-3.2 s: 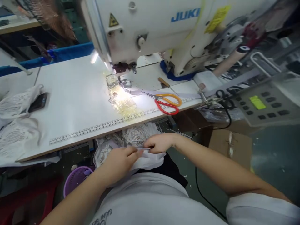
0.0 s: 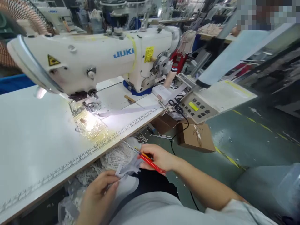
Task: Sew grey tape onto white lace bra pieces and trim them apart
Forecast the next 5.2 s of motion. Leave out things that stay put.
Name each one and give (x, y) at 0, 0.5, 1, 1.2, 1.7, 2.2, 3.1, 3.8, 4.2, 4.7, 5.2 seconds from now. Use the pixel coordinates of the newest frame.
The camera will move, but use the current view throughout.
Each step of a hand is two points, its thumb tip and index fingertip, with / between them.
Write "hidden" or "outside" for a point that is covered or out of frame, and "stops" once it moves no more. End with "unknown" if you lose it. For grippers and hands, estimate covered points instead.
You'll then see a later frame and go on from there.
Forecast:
scissors with red and orange handles: (144, 157) (147, 179) (145, 179) (144, 179) (134, 176) (135, 170) (137, 173) (137, 176) (136, 177) hidden hidden
white lace bra piece with grey tape: (126, 176) (121, 180) (122, 182) (121, 183) (121, 190) (121, 187) (124, 187) (123, 187) (126, 187) (127, 188) (118, 188)
left hand: (118, 180)/(121, 182) (116, 183)/(121, 184) (117, 181)/(121, 183) (117, 182)/(120, 183) (120, 186)/(121, 184) (111, 191)/(123, 179) (119, 189)/(125, 185) (119, 181)/(120, 187) (119, 186)/(122, 182) (101, 200)/(101, 201) (87, 199)/(91, 196)
right hand: (140, 164)/(146, 161) (147, 200)/(149, 186) (141, 197)/(150, 181) (138, 191)/(150, 181) (123, 186)/(130, 179) (128, 183)/(131, 177) (133, 178)/(131, 175) (130, 179)/(135, 176) (131, 178)/(139, 177) unknown

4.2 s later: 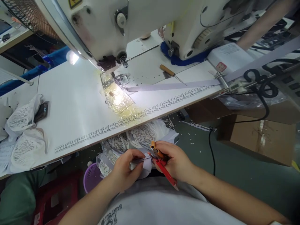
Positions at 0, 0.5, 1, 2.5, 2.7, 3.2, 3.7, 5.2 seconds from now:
scissors with red and orange handles: (158, 159) hidden hidden (198, 142) (198, 142) (199, 143) (199, 144) (184, 144)
white lace bra piece with grey tape: (146, 165) (147, 165) (138, 162) (149, 156) (147, 158) (149, 156) (148, 154) (144, 156)
left hand: (140, 162)/(143, 160) (123, 165)/(123, 165) (112, 160)/(116, 159) (127, 166)/(126, 165) (126, 167)/(125, 165) (127, 166)/(125, 169) (123, 165)/(126, 164) (128, 162)/(131, 163)

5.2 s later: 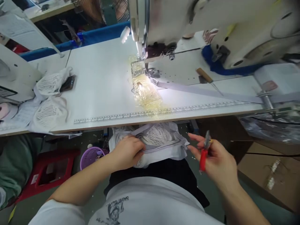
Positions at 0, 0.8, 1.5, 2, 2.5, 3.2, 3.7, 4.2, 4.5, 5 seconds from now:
scissors with red and orange handles: (205, 150) (151, 154) (171, 154) (173, 165) (175, 172) (184, 158) (182, 160) (170, 161) stops
white lace bra piece with grey tape: (158, 150) (141, 159) (142, 164) (149, 163) (148, 168) (150, 166) (146, 161) (142, 157) stops
left hand: (142, 151)/(144, 153) (138, 152)/(139, 154) (124, 150)/(129, 149) (131, 147)/(133, 151) (133, 153)/(137, 152) (134, 148)/(131, 148) (128, 149)/(123, 143) (122, 144)/(119, 136) (123, 142)/(121, 133) (123, 139)/(122, 129)
right hand: (188, 146)/(192, 143) (151, 154)/(154, 155) (162, 159)/(162, 158) (173, 166)/(169, 169) (179, 177)/(170, 178) (170, 161)/(179, 161) (167, 164)/(173, 161) (164, 161)/(170, 167) (162, 159)/(172, 163) (159, 160)/(176, 161)

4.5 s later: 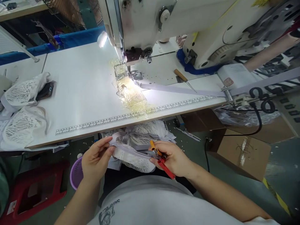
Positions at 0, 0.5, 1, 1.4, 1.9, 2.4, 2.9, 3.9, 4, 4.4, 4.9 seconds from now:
scissors with red and orange handles: (158, 157) (158, 157) (160, 156) (153, 159) (135, 158) (135, 156) (135, 158) (133, 160) (132, 159) (134, 160) (141, 153)
white lace bra piece with grey tape: (133, 157) (133, 158) (135, 165) (130, 164) (118, 167) (116, 166) (114, 168) (118, 159) (122, 169) (126, 170) (127, 165)
left hand: (112, 147)/(109, 138) (112, 144)/(110, 134) (121, 149)/(120, 134) (113, 152)/(114, 140) (101, 151)/(99, 143) (101, 149)/(98, 136) (98, 151)/(99, 140) (102, 148)/(100, 138) (122, 163)/(127, 157) (127, 162)/(127, 166) (120, 158)/(123, 160)
right hand: (151, 158)/(160, 161) (149, 159)/(163, 158) (152, 163)/(155, 163) (146, 162)/(151, 163) (134, 159)/(142, 159) (131, 159)/(138, 160) (129, 163)/(136, 163) (132, 163)/(138, 162) (133, 164)/(140, 162) (134, 165)/(136, 163) (146, 154)/(147, 156)

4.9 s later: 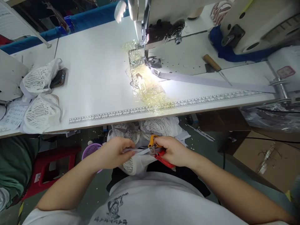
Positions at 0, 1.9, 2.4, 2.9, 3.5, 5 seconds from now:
scissors with red and orange handles: (156, 151) (157, 141) (174, 124) (201, 86) stops
white lace bra piece with grey tape: (140, 161) (136, 159) (136, 158) (136, 161) (132, 164) (142, 157)
left hand: (132, 153)/(134, 155) (115, 171)/(116, 175) (110, 171)/(108, 179) (111, 176)/(108, 184) (114, 169)/(115, 173) (119, 158)/(119, 163)
right hand: (159, 152)/(161, 154) (157, 145)/(158, 144) (168, 133)/(173, 132) unknown

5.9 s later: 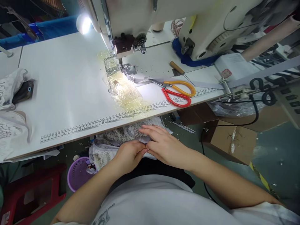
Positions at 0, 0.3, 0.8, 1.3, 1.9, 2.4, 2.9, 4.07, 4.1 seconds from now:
white lace bra piece with grey tape: (134, 149) (148, 151) (149, 150) (147, 151) (145, 150) (143, 153) (143, 154) (155, 184) (157, 183)
left hand: (146, 149)/(145, 156) (142, 156)/(149, 157) (141, 152)/(144, 153) (141, 151)/(143, 153) (140, 149)/(143, 151) (139, 149)/(140, 156) (139, 147)/(139, 154) (146, 163)/(144, 172) (147, 162)/(144, 172)
right hand: (148, 149)/(149, 149) (154, 157)/(151, 141) (146, 153)/(148, 144) (144, 148)/(146, 143) (145, 145)/(148, 144) (144, 147)/(145, 136) (145, 150)/(144, 139) (157, 172)/(156, 164) (156, 172)/(157, 164)

